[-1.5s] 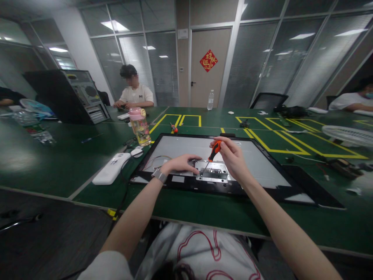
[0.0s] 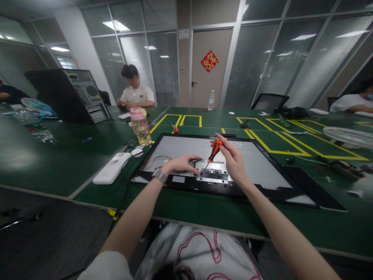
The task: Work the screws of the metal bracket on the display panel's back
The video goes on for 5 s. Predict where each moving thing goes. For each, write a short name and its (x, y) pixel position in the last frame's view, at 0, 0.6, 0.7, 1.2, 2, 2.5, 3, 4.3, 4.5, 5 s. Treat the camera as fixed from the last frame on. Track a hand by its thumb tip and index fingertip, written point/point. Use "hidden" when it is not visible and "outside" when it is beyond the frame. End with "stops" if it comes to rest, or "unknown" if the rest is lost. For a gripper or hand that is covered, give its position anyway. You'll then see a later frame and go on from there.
right hand: (217, 153)/(212, 141) (217, 153)/(211, 144) (214, 154)/(211, 148) (218, 151)/(213, 150) (218, 152)/(213, 150) (215, 153)/(209, 144) (214, 154)/(210, 144) (210, 159)/(210, 153) (215, 154)/(210, 147) (217, 152)/(211, 146)

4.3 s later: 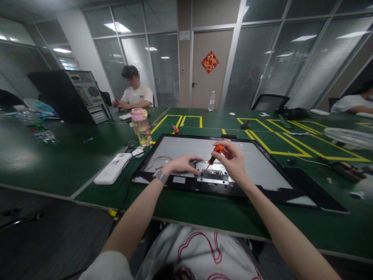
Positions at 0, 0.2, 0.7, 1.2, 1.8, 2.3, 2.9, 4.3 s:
orange and black screwdriver: (213, 158) (213, 155) (213, 155) (212, 156) (212, 155) (216, 152) (224, 154) (226, 156)
right hand: (210, 159)/(210, 154) (215, 155)/(211, 148) (218, 152)/(212, 147) (217, 154)/(210, 146) (214, 156)/(211, 146) (216, 154)/(219, 140) (218, 154)/(217, 146) (230, 146)/(224, 146)

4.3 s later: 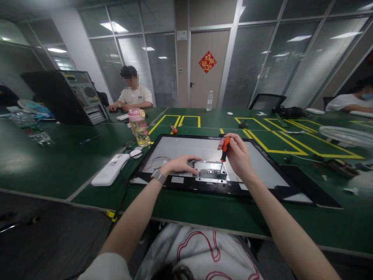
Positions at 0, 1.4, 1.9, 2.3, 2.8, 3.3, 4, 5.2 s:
right hand: (227, 145)/(222, 146) (227, 145)/(224, 149) (228, 145)/(224, 150) (229, 143)/(222, 152) (227, 145)/(226, 154) (229, 147)/(229, 155) (228, 146)/(227, 153) (228, 150)/(226, 159)

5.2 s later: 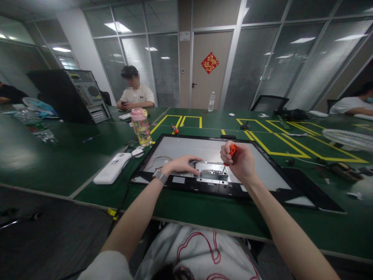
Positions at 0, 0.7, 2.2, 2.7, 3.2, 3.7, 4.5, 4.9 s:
right hand: (230, 151)/(228, 161) (232, 153)/(229, 163) (232, 152)/(228, 162) (230, 152)/(227, 162) (227, 148)/(226, 156) stops

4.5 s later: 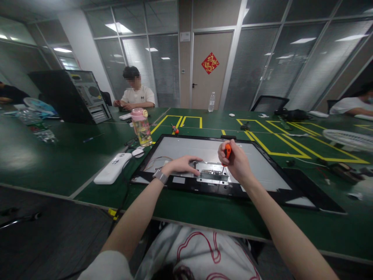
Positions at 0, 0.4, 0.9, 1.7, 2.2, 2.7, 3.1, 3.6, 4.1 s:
right hand: (227, 147)/(222, 157) (227, 147)/(223, 158) (228, 147)/(225, 156) (228, 145)/(223, 154) (231, 144)/(226, 156) (229, 146)/(226, 155) (237, 143)/(228, 153) stops

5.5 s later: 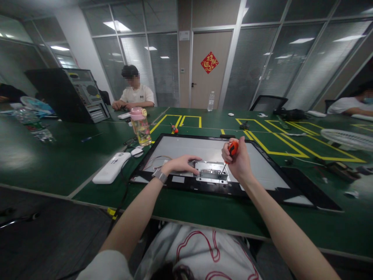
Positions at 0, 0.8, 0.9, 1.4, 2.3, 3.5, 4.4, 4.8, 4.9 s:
right hand: (238, 142)/(227, 152) (227, 147)/(222, 146) (225, 148)/(221, 148) (229, 147)/(223, 149) (230, 145)/(225, 148) (229, 146)/(225, 154) (231, 144)/(225, 145) (229, 145)/(227, 152) (228, 145)/(223, 152)

